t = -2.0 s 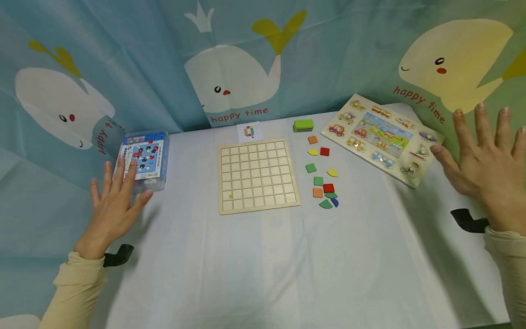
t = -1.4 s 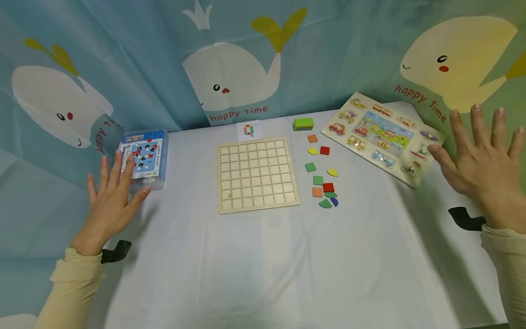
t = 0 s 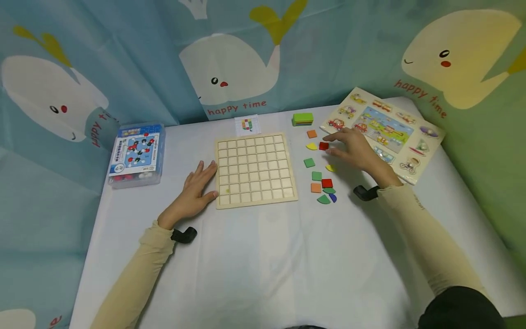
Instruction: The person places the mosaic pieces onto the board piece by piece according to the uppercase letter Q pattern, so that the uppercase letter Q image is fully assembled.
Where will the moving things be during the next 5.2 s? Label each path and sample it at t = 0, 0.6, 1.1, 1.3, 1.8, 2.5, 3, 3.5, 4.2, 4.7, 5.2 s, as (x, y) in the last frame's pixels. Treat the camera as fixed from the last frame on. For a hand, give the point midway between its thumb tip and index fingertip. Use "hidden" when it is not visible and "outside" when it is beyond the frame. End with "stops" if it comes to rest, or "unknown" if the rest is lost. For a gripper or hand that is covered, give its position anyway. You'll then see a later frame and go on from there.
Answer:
right hand: (336, 146) (324, 146) (323, 148) (324, 150) (321, 148) (323, 148) (322, 147) (321, 147) (320, 148) (320, 149) (323, 143)

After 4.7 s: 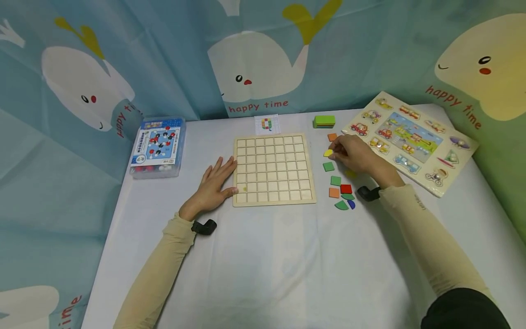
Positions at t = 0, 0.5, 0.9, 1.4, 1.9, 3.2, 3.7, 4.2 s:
yellow quarter-circle tile: (328, 153) (330, 146) (325, 143) (301, 147) (280, 146) (261, 150) stops
right hand: (341, 153) (345, 147) (339, 144) (315, 146) (294, 145) (273, 150) stops

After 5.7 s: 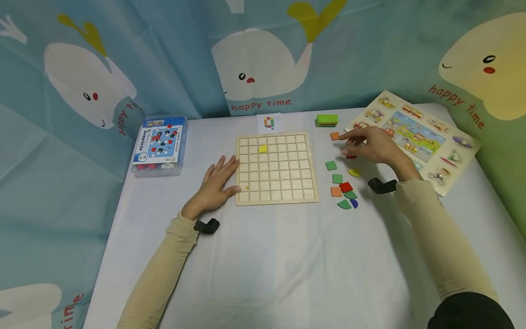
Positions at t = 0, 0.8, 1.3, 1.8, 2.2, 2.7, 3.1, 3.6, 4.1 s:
red square tile: (350, 155) (350, 154) (350, 154) (352, 150) (345, 146) (320, 141) (302, 141) (283, 145) (275, 146)
right hand: (351, 146) (364, 155) (364, 156) (366, 152) (360, 147) (334, 140) (317, 140) (297, 144) (288, 145)

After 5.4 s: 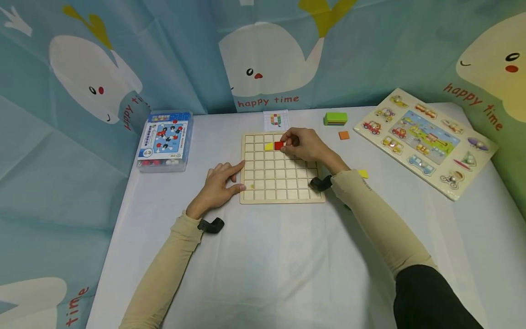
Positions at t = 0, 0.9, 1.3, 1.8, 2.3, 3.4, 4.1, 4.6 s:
right hand: (293, 147) (292, 147) (313, 136) (353, 138) (371, 168) (377, 174) (369, 172) (370, 171)

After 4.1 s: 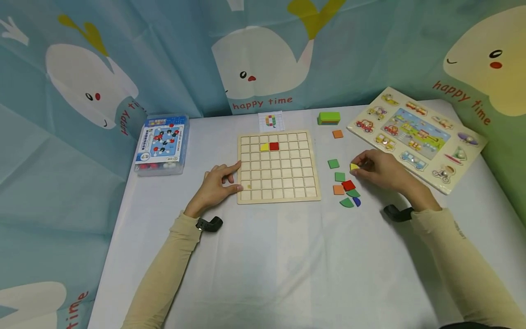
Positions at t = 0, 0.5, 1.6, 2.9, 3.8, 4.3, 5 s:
yellow quarter-circle tile: (354, 166) (353, 166) (350, 164) (339, 151) (309, 140) (296, 140) (284, 145)
right hand: (363, 170) (364, 168) (359, 166) (346, 152) (316, 140) (303, 141) (292, 148)

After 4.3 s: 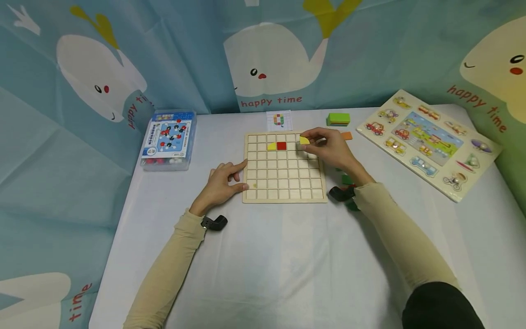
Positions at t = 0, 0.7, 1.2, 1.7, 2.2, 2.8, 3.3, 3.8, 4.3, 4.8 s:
yellow quarter-circle tile: (304, 141) (292, 145) stops
right hand: (312, 142) (300, 148) (301, 148) (301, 147) (301, 147) (313, 141) (345, 147) (357, 167) stops

